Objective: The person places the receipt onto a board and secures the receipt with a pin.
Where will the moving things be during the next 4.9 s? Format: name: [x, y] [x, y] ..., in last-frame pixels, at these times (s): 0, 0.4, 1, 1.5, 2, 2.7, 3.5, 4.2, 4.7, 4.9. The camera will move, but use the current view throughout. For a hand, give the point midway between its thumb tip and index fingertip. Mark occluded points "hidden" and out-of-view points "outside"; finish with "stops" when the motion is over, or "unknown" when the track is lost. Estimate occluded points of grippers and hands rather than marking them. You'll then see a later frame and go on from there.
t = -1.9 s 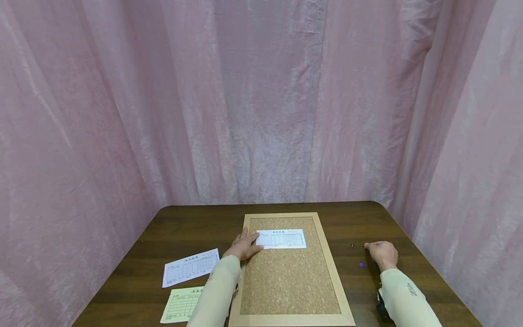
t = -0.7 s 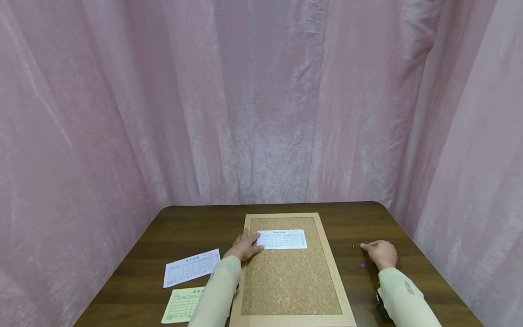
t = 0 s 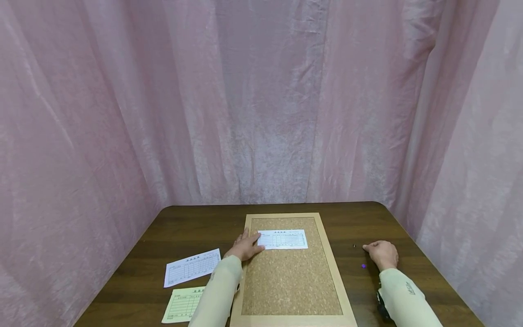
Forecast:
white push pin: [364, 246] [365, 246] [364, 243] [364, 243] [367, 243] [356, 236] [337, 224] [318, 222] [305, 222] [300, 222]
right hand: [363, 247] [364, 246] [362, 243] [361, 242] [363, 240] [353, 233] [334, 223] [316, 220] [302, 222] [297, 221]

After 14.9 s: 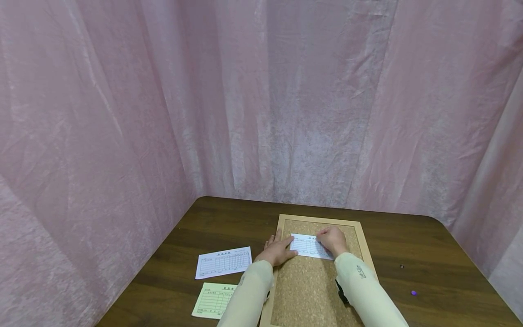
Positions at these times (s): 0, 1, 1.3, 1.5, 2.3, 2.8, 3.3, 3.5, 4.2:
right hand: [315, 237] [315, 237] [315, 238] [315, 237] [323, 238] [330, 242] [331, 244] [331, 244] [342, 243]

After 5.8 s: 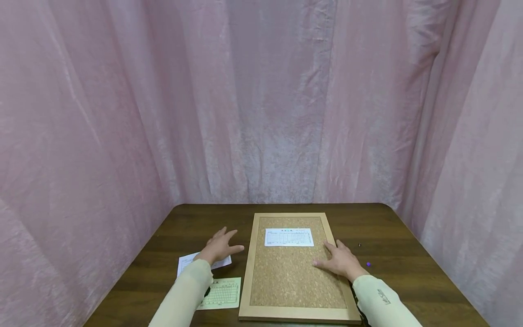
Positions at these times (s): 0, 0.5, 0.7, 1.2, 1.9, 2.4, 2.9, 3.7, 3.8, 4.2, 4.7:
left hand: [238, 238] [231, 237] [228, 237] [215, 238] [198, 241] [190, 245] [184, 249] [180, 252] [180, 252] [178, 256] [179, 257]

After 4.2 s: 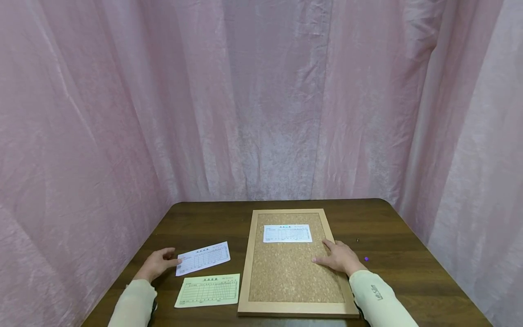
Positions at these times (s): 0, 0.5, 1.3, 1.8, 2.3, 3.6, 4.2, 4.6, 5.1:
pale lavender receipt: [203, 258] [203, 258] [203, 258] [204, 258] [204, 258] [203, 257] [201, 260] [203, 253] [207, 241]
left hand: [176, 254] [178, 255] [178, 257] [179, 259] [179, 259] [178, 262] [178, 257] [179, 252] [184, 243]

